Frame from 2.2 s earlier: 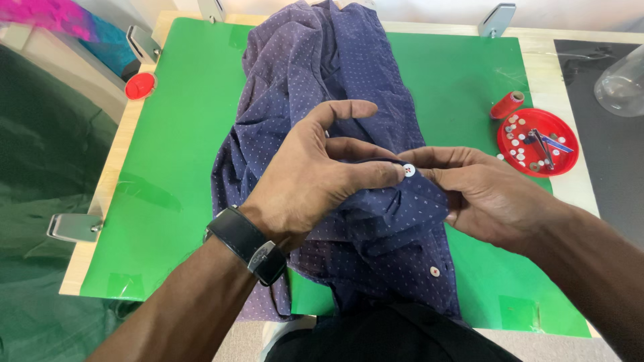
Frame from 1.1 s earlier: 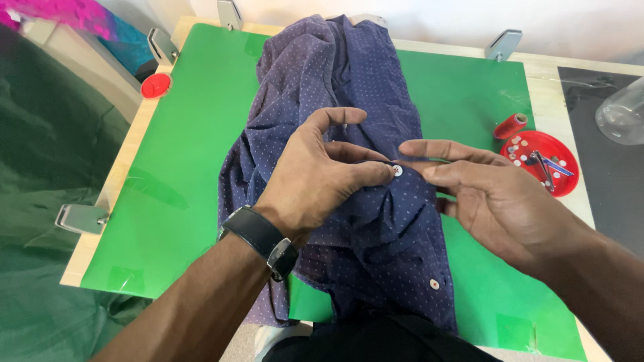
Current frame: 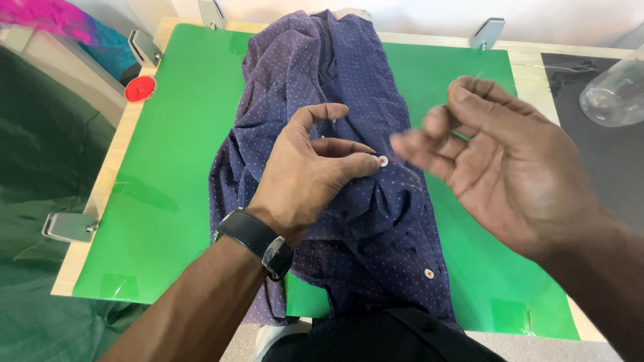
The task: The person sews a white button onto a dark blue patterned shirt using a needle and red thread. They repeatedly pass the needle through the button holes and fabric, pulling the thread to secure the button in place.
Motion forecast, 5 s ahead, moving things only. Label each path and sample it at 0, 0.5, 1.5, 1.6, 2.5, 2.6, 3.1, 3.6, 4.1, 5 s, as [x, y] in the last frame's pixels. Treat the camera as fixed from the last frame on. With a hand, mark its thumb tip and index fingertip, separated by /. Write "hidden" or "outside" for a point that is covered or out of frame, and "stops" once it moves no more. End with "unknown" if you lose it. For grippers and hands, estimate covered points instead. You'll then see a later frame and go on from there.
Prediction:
left hand: [373, 166]/[340, 112] [371, 163]/[337, 110] [373, 163]/[341, 112] [370, 161]/[342, 110] [373, 159]/[341, 110] [373, 158]/[343, 109] [380, 163]/[346, 111] [363, 158]/[328, 105] [366, 148]/[353, 117] [370, 151]/[350, 146]
right hand: [472, 100]/[455, 106] [430, 140]/[409, 136] [399, 169]/[398, 149] [389, 171]/[392, 156] [402, 168]/[404, 141] [393, 169]/[396, 151] [405, 166]/[402, 171] [427, 149]/[410, 144] [387, 167]/[383, 167] [390, 166]/[376, 174]

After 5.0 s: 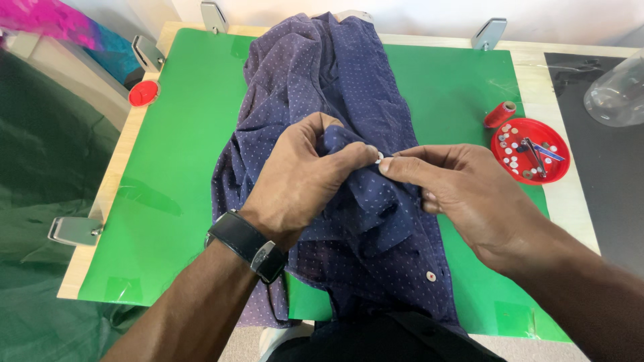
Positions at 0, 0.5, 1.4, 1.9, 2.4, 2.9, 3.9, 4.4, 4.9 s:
sewing needle: hidden hidden [406, 141] hidden hidden hidden [386, 160] stops
left hand: [372, 151]/[351, 146] [374, 146]/[352, 140] [373, 147]/[351, 138] [368, 156]/[347, 146] [373, 159]/[355, 145] [377, 163]/[348, 154] [367, 150]/[335, 129] [367, 154]/[336, 122] [373, 157]/[345, 116]
right hand: [391, 166]/[378, 173] [391, 166]/[396, 157] [409, 163]/[404, 158] [427, 150]/[422, 132] [424, 157]/[408, 171] [393, 162]/[379, 177] [408, 163]/[393, 174] [396, 170]/[385, 184] [405, 170]/[392, 183]

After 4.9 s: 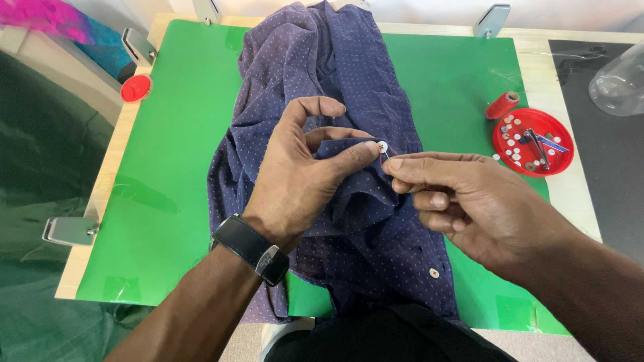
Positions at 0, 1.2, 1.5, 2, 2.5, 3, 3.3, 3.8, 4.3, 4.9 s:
white button: [382, 147] [384, 145] [383, 144] [383, 147] [387, 152] [389, 153] [383, 150] [386, 146] [389, 150] [396, 153]
red thread strand: [381, 161] [383, 163] [382, 163] [388, 167] [393, 172] [393, 175] [396, 182] [400, 187] [391, 187] [394, 188]
left hand: [372, 152]/[344, 110] [372, 149]/[340, 98] [372, 146]/[335, 93] [372, 149]/[329, 91] [376, 156]/[339, 87] [364, 138]/[351, 142] [362, 116]/[349, 136] [379, 143]/[360, 125] [382, 149]/[358, 130] [386, 152]/[361, 130]
right hand: [405, 165]/[391, 178] [425, 143]/[407, 157] [409, 155]/[397, 158] [407, 161]/[395, 165] [413, 144]/[381, 152] [418, 154]/[403, 159] [414, 159]/[400, 162] [415, 154]/[395, 158] [420, 145]/[396, 158] [421, 156]/[394, 167]

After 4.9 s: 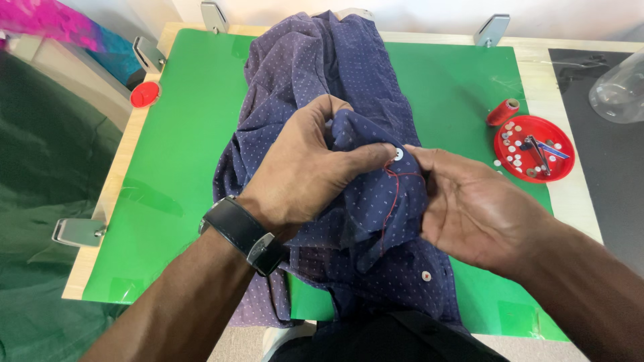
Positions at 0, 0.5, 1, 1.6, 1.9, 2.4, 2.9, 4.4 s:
white button: [397, 154] [398, 154] [391, 149] [382, 137] [372, 138] [388, 143] [390, 137] [396, 160]
red thread strand: [395, 189] [396, 180] [410, 167] [391, 156] [401, 168] [401, 147] [408, 130] [405, 163]
left hand: [388, 153]/[363, 130] [393, 152]/[367, 129] [385, 148]/[363, 127] [374, 136]/[351, 123] [369, 132]/[344, 120] [381, 142]/[354, 129] [385, 136]/[355, 124] [381, 161]/[360, 124]
right hand: [423, 157]/[396, 168] [458, 110]/[451, 121] [482, 122]/[491, 114] [432, 154]/[410, 162] [449, 141]/[430, 160] [425, 155]/[425, 153] [426, 178]/[418, 175] [424, 159]/[406, 178]

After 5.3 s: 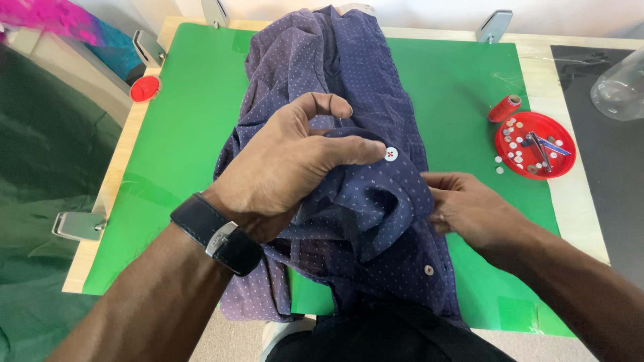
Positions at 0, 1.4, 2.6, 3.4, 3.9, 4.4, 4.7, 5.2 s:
white button: [390, 154] [401, 165] [395, 160] [399, 162] [386, 167] [387, 160] [388, 149] [400, 159]
left hand: [368, 151]/[353, 116] [386, 163]/[359, 121] [380, 159]/[359, 114] [372, 148]/[353, 164] [381, 146]/[358, 147] [380, 161]/[352, 137] [379, 148]/[352, 118] [390, 161]/[370, 123]
right hand: [410, 197]/[390, 203] [414, 172]/[392, 171] [419, 158]/[411, 175] [418, 159]/[392, 173] [408, 174]/[389, 183] [413, 169]/[390, 170] [413, 159]/[391, 159] [413, 164]/[388, 161]

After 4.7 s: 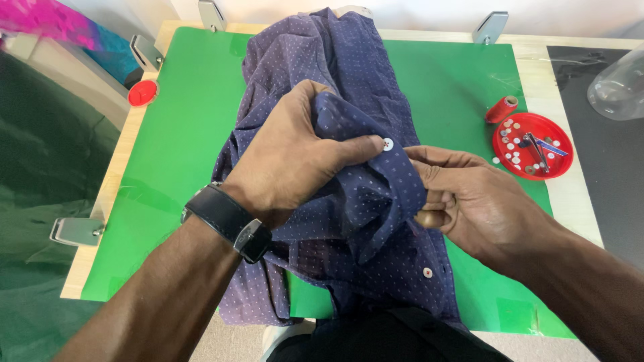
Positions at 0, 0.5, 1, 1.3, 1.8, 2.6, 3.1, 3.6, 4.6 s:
white button: [387, 145] [399, 155] [382, 167] [385, 171] [399, 152] [402, 142] [402, 143] [400, 145] [387, 154]
left hand: [378, 144]/[350, 115] [389, 157]/[368, 120] [376, 167]/[354, 129] [377, 170]/[351, 131] [389, 153]/[370, 123] [384, 145]/[361, 120] [384, 146]/[360, 122] [387, 146]/[372, 111] [360, 146]/[337, 152]
right hand: [412, 156]/[390, 156] [412, 160]/[387, 158] [427, 142]/[397, 114] [419, 166]/[396, 132] [445, 135]/[438, 92] [436, 152]/[437, 105] [445, 116]/[427, 101] [437, 148]/[413, 152] [429, 170]/[408, 178]

